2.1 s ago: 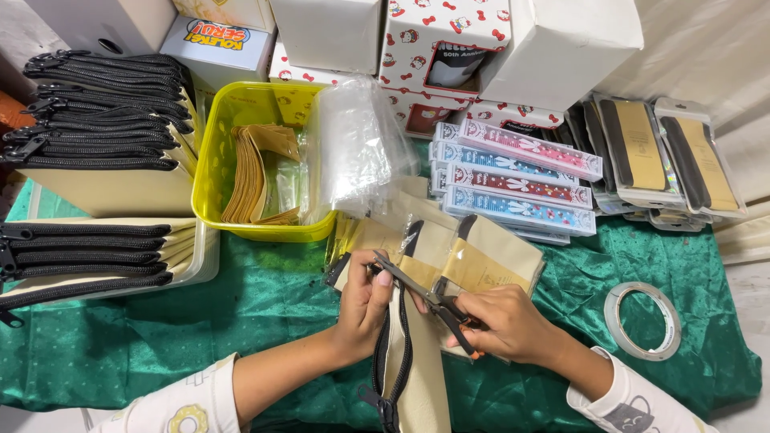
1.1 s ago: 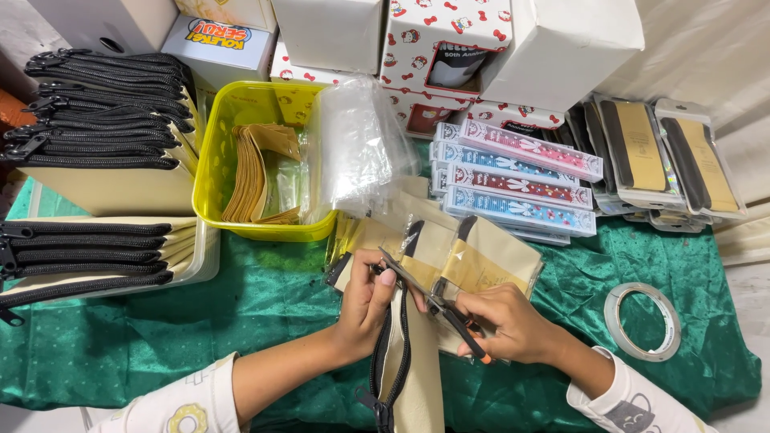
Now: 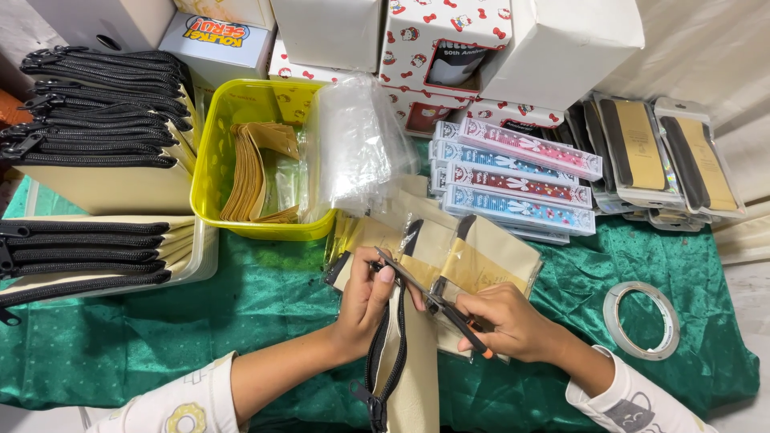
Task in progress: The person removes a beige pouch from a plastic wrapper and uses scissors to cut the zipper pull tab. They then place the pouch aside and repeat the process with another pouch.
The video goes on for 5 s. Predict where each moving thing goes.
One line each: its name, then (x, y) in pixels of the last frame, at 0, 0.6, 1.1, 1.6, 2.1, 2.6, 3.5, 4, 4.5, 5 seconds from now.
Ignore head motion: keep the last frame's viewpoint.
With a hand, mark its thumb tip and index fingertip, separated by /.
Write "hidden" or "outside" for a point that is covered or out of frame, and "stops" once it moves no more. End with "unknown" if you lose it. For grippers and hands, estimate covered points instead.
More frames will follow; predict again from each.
black and orange scissors: (438, 302) (440, 301) (440, 301) (440, 301) (440, 302) (439, 301) (441, 300) (483, 282) (478, 287) (489, 273)
beige pouch with black zipper: (404, 363) (404, 362) (404, 362) (404, 362) (404, 362) (403, 363) (402, 364) (421, 374) (417, 383) (422, 385)
left hand: (387, 273)/(393, 273) (387, 272)/(392, 273) (386, 271)/(390, 273) (386, 271)/(390, 273) (386, 270)/(391, 273) (387, 271)/(393, 274) (392, 274)/(390, 277) (429, 294)/(422, 296) (450, 314)/(432, 310) (458, 315)/(455, 311)
right hand: (454, 341)/(477, 331) (455, 342)/(481, 330) (455, 341)/(480, 330) (456, 341)/(480, 329) (454, 340)/(481, 328) (454, 340)/(480, 328) (458, 349)/(478, 327) (458, 318)/(456, 292) (460, 319)/(460, 305) (463, 304)/(465, 301)

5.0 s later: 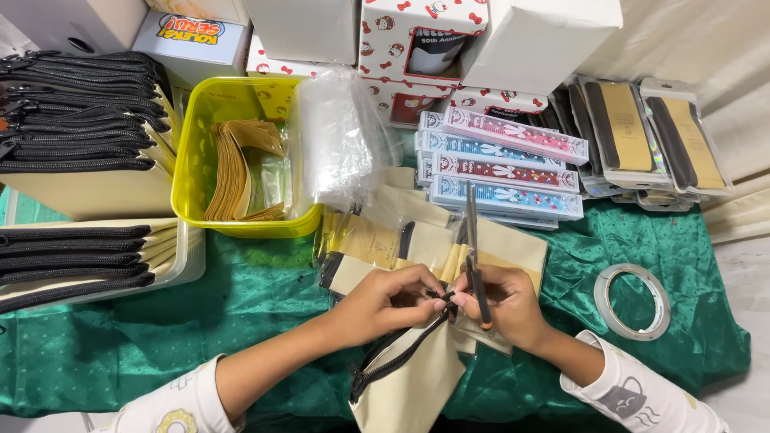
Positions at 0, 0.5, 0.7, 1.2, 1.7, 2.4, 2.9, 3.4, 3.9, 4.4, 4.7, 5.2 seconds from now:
black and orange scissors: (475, 262) (468, 307) (475, 316) (451, 330) (446, 330) stops
beige pouch with black zipper: (410, 376) (400, 359) (403, 358) (399, 365) (401, 362) (399, 365) (400, 367) (399, 372) stops
left hand: (443, 305)/(441, 301) (406, 279)/(400, 278) (390, 275)/(384, 276) (395, 290)/(393, 290) (390, 290)/(389, 291) (389, 289)/(388, 289) (390, 291)/(390, 292) (393, 297)/(392, 296) (396, 298)/(392, 297) (397, 298)/(395, 296) (397, 300)/(398, 295) (400, 303)/(402, 299)
right hand: (450, 295)/(453, 291) (474, 355)/(469, 335) (471, 361)/(481, 351) (459, 379)/(475, 363) (453, 375)/(479, 363) (453, 370)/(481, 365) (454, 371)/(481, 365) (453, 374)/(480, 367) (451, 373)/(479, 366) (449, 374)/(479, 367) (448, 378)/(482, 366) (444, 379)/(478, 363)

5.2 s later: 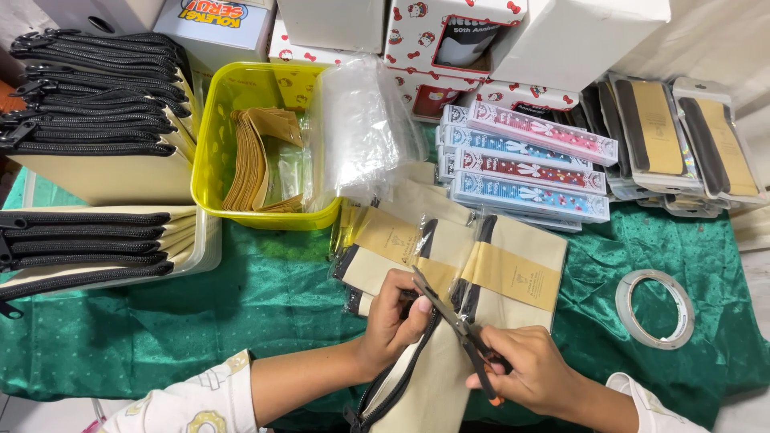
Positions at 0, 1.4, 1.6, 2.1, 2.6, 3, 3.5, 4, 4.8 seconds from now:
left hand: (424, 302)/(425, 297) (414, 291)/(412, 291) (414, 291)/(412, 290) (417, 289)/(420, 286) stops
right hand: (465, 381)/(499, 366) (470, 382)/(507, 370) (475, 378)/(503, 370) (479, 376)/(499, 372) (476, 374)/(502, 373) (473, 377)/(496, 373) (475, 379)/(492, 376) (474, 378)/(498, 374) (483, 367)/(490, 376)

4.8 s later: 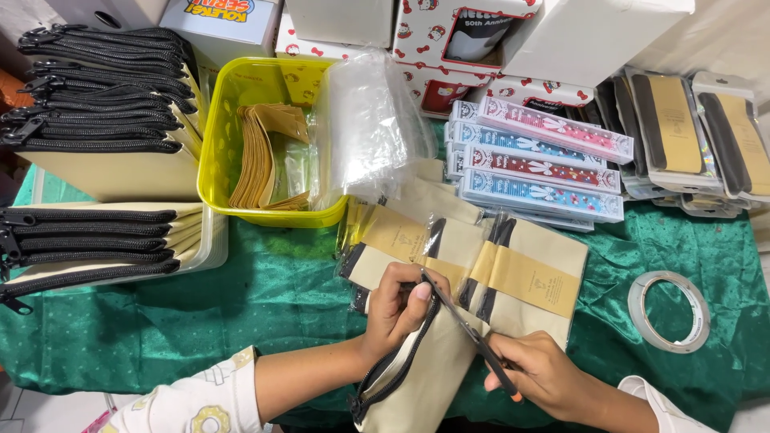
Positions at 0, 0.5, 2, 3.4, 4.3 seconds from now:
black and orange scissors: (474, 336) (480, 341) (477, 337) (483, 330) (487, 323)
beige pouch with black zipper: (421, 367) (420, 368) (420, 366) (427, 356) (426, 348)
left hand: (424, 289)/(426, 289) (426, 290)/(432, 287) (429, 289)/(430, 289) (436, 283)/(435, 284) (445, 277)/(447, 280)
right hand: (490, 369)/(498, 378) (487, 385)/(499, 380) (487, 376)/(502, 378) (490, 368)/(504, 376) (495, 364)/(501, 368)

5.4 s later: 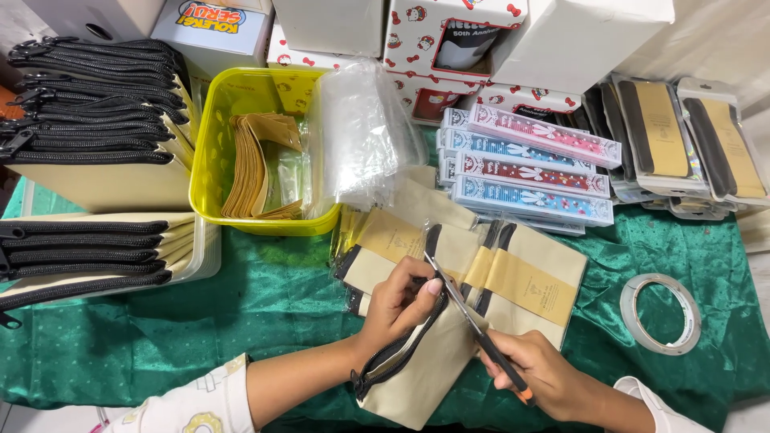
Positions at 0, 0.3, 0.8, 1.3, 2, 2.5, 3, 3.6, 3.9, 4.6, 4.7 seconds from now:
black and orange scissors: (479, 330) (479, 330) (478, 333) (474, 330) (475, 331) (477, 330) (476, 330) (475, 330) (476, 329) (489, 311) (485, 323)
left hand: (436, 286)/(433, 289) (435, 285)/(434, 289) (427, 279)/(428, 282) (420, 273)/(422, 279) (422, 274)/(425, 279) (425, 275)/(426, 279) (431, 281)/(430, 286) stops

